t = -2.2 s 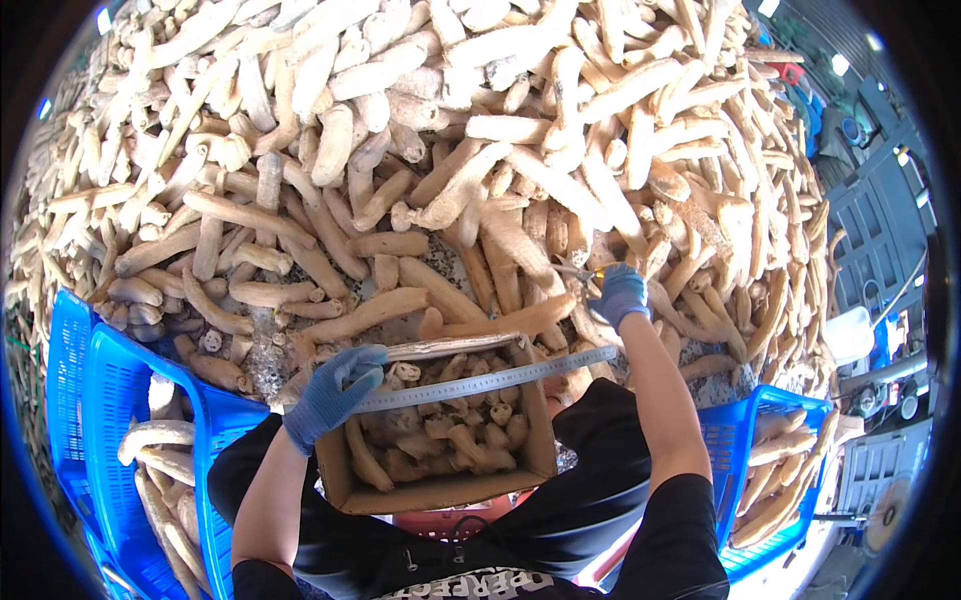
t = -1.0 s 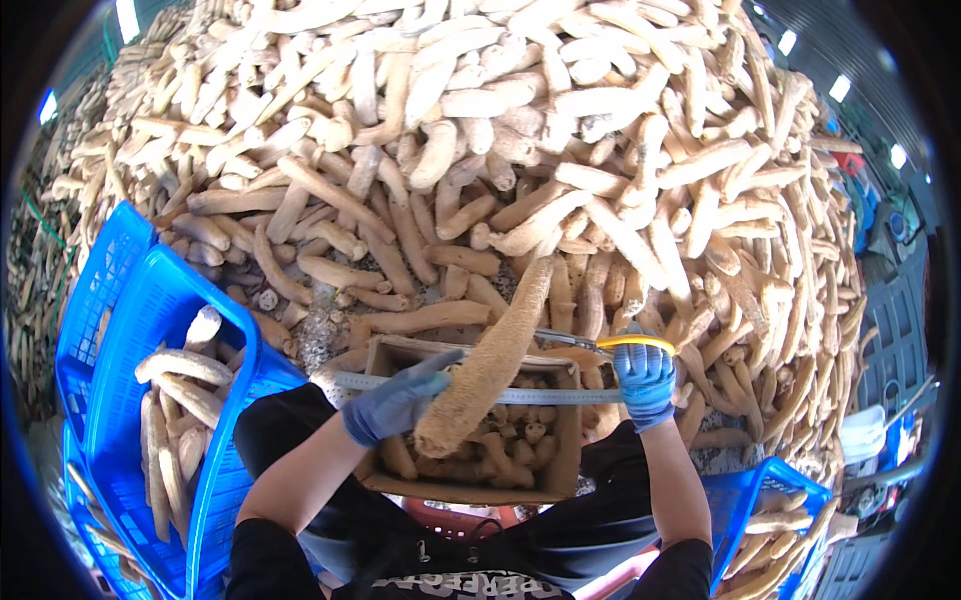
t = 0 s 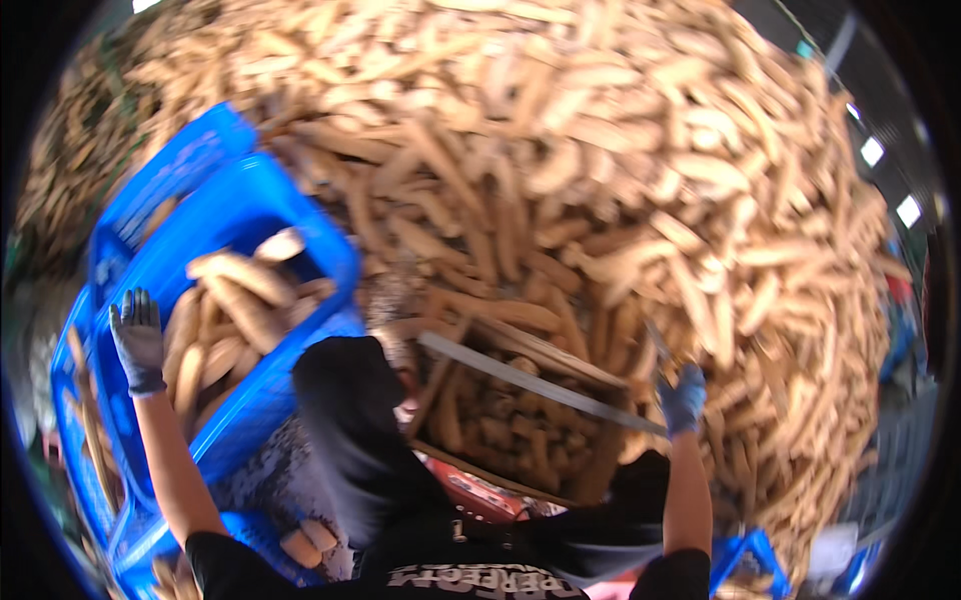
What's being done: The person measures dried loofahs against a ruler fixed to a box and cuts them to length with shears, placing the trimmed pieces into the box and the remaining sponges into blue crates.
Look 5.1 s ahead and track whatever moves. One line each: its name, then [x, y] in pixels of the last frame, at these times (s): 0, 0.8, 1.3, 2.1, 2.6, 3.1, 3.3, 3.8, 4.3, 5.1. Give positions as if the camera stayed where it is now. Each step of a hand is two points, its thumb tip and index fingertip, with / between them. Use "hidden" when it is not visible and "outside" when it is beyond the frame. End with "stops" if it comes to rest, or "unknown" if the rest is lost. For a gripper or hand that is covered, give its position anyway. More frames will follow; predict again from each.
yellow-handled shears: [665, 364] [595, 325] [656, 381] [579, 416] [643, 415] [642, 421] [577, 423] [600, 425] [594, 432] [580, 431]
long thick pale loofah: hidden hidden [623, 264] [536, 268] [532, 318] [547, 321] [513, 301] [540, 339] [540, 359] [536, 358]
left hand: [112, 311]/[125, 293] [500, 278]/[503, 287] [525, 314]/[526, 322] [559, 377]/[560, 341] [480, 263]/[493, 239] [488, 293]/[504, 248] [490, 267]/[490, 250] [542, 326]/[553, 290] [547, 366]/[560, 328] [555, 371]/[570, 333]
right hand: [657, 375]/[676, 362] [591, 328]/[605, 338] [655, 387]/[647, 391] [570, 426]/[557, 418] [600, 421]/[619, 399] [623, 412]/[633, 397] [569, 421]/[582, 406] [571, 438]/[609, 410] [573, 443]/[602, 419] [559, 446]/[588, 431]

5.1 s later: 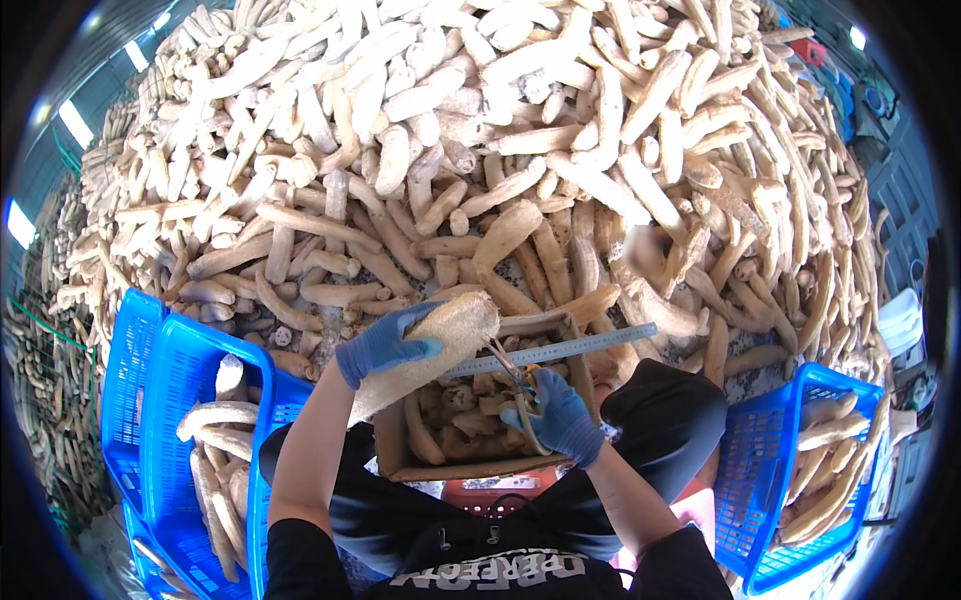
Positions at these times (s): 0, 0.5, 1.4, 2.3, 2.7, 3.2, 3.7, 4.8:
yellow-handled shears: [520, 387] [519, 382] [515, 400] [539, 396] [538, 350] [561, 348] [574, 369] [530, 412]
long thick pale loofah: [422, 349] [424, 350] [438, 373] [361, 306] [390, 324] [429, 350] [434, 350] [437, 365]
left hand: [440, 352]/[447, 305] [459, 365]/[458, 304] [456, 376]/[468, 332] [263, 242]/[295, 220] [284, 325]/[294, 296] [443, 372]/[436, 319] [453, 364]/[445, 311] [429, 394]/[438, 336]
right hand: [505, 413]/[530, 380] [500, 410]/[526, 395] [494, 416]/[521, 383] [528, 403]/[508, 403] [508, 375]/[516, 355] [528, 367]/[540, 341] [552, 378]/[556, 368] [505, 429]/[529, 413]

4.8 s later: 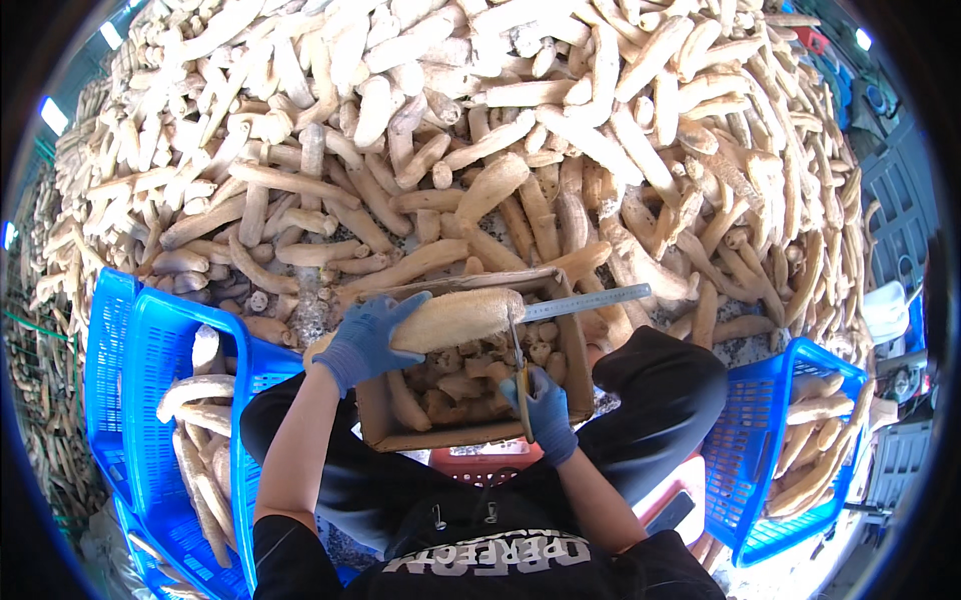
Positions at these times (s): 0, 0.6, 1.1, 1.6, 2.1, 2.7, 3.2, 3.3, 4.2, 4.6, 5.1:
yellow-handled shears: [521, 375] [518, 409] [520, 404] [594, 349] [592, 238] [635, 158] [598, 184] [590, 190] [503, 256] [508, 188] [446, 202]
long thick pale loofah: [423, 325] [427, 353] [417, 363] [200, 417] hidden hidden hidden hidden hidden hidden hidden
slender curved loofah: hidden hidden hidden hidden [605, 195] [579, 149] [436, 204] [412, 235] hidden hidden hidden
left hand: [415, 358]/[423, 293] [417, 386]/[435, 320] [409, 395]/[426, 336] [203, 418]/[180, 400] [313, 292]/[300, 263] [392, 296]/[382, 257] [406, 323]/[378, 269] [384, 334]/[379, 284] [155, 508]/[144, 503] [326, 259]/[345, 249] [297, 257]/[314, 250]
right hand: [496, 393]/[520, 376] [501, 412]/[506, 419] [507, 415]/[507, 430] [603, 329]/[587, 336] [585, 239]/[603, 232] [627, 174]/[647, 167] [515, 215]/[509, 220] [472, 229]/[470, 236] [494, 279]/[516, 263] [505, 205]/[528, 170] [454, 213]/[455, 190]

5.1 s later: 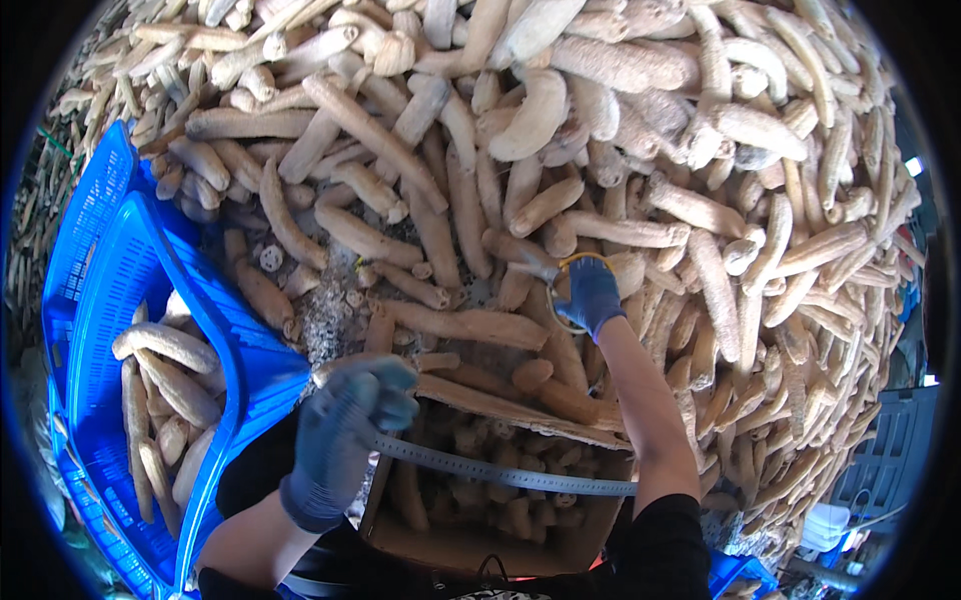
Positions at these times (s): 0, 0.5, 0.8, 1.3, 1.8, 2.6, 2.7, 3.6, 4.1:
yellow-handled shears: [556, 282] [550, 337] [635, 401] [617, 478] [697, 482] [643, 471] [637, 471] [668, 489] [677, 485]
long rough tan loofah: [466, 325] [469, 324] [544, 294] [587, 339] [546, 465] [508, 455] [491, 453] [581, 460] [541, 492]
left hand: [367, 381]/[396, 368] [313, 341]/[343, 322] [417, 362]/[429, 339] [449, 417]/[446, 364] [464, 455]/[483, 436] [485, 444]/[524, 422] [472, 442]/[504, 418] [486, 505]/[512, 446] [396, 520]/[419, 446]
right hand: [558, 303]/[572, 275] [562, 341]/[569, 326] [626, 419]/[627, 407] [614, 487]/[599, 482] [682, 472]/[677, 476] [656, 460]/[645, 448] [653, 458]/[641, 449] [669, 492]/[652, 479] [681, 469]/[676, 469]

